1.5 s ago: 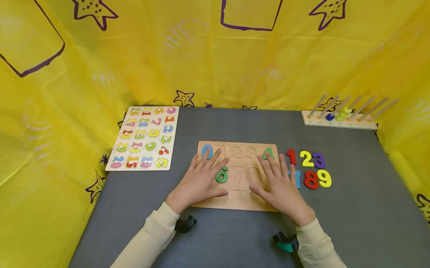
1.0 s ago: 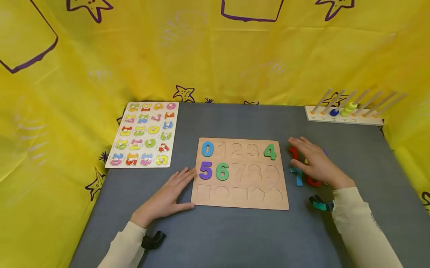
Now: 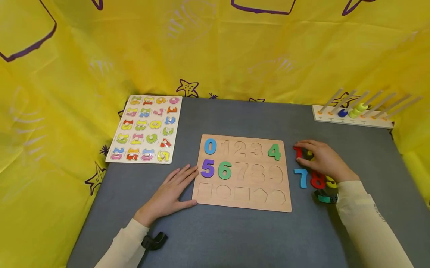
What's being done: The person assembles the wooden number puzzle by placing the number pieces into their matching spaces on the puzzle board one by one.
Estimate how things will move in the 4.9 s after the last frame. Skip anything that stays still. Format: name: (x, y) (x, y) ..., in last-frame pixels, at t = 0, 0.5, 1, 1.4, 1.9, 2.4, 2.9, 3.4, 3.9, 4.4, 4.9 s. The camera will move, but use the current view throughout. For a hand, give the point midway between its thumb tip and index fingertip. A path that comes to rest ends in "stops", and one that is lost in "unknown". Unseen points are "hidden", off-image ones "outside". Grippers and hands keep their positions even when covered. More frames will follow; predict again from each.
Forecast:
red wooden number 1: (299, 152) (259, 149) (228, 148) stops
yellow wooden number 2: (310, 153) (310, 153) (310, 153) (310, 153) (310, 153) (310, 153) (316, 157) (314, 155) (276, 153) (245, 151) (242, 149)
right hand: (296, 154) (255, 153) (222, 151) (221, 151) (226, 150) (304, 149) (313, 160) (311, 158) (272, 156) (241, 154) (237, 152)

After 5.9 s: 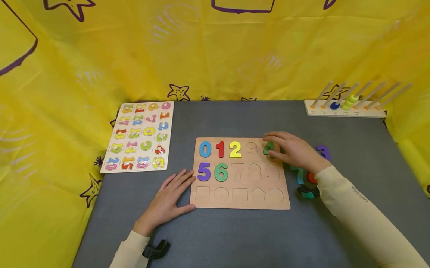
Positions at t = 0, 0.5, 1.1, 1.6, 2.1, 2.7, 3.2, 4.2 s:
purple wooden number 3: (323, 153) (323, 152) (323, 152) (322, 150) (297, 144) (254, 149) stops
right hand: (264, 148) (320, 153) (322, 155) (321, 154) (294, 148) (249, 152) (247, 153) (290, 162)

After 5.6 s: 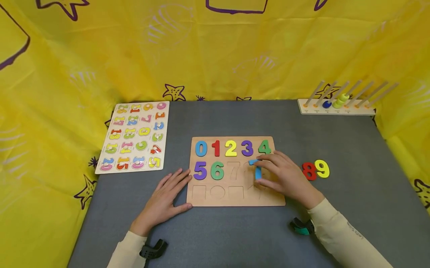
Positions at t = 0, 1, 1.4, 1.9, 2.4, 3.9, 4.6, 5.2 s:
blue wooden number 7: (257, 169) (232, 169) stops
red wooden number 8: (309, 171) (309, 171) (309, 171) (309, 171) (308, 171) (250, 171) stops
right hand: (254, 176) (228, 174) (230, 174) (261, 172) (305, 174) (243, 174) (246, 174) (294, 168)

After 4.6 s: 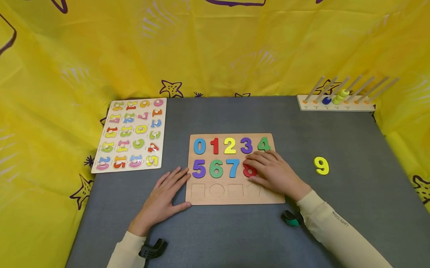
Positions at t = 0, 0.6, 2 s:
yellow wooden number 9: (321, 165) hidden (298, 166)
right hand: (245, 172) (294, 166) (291, 168)

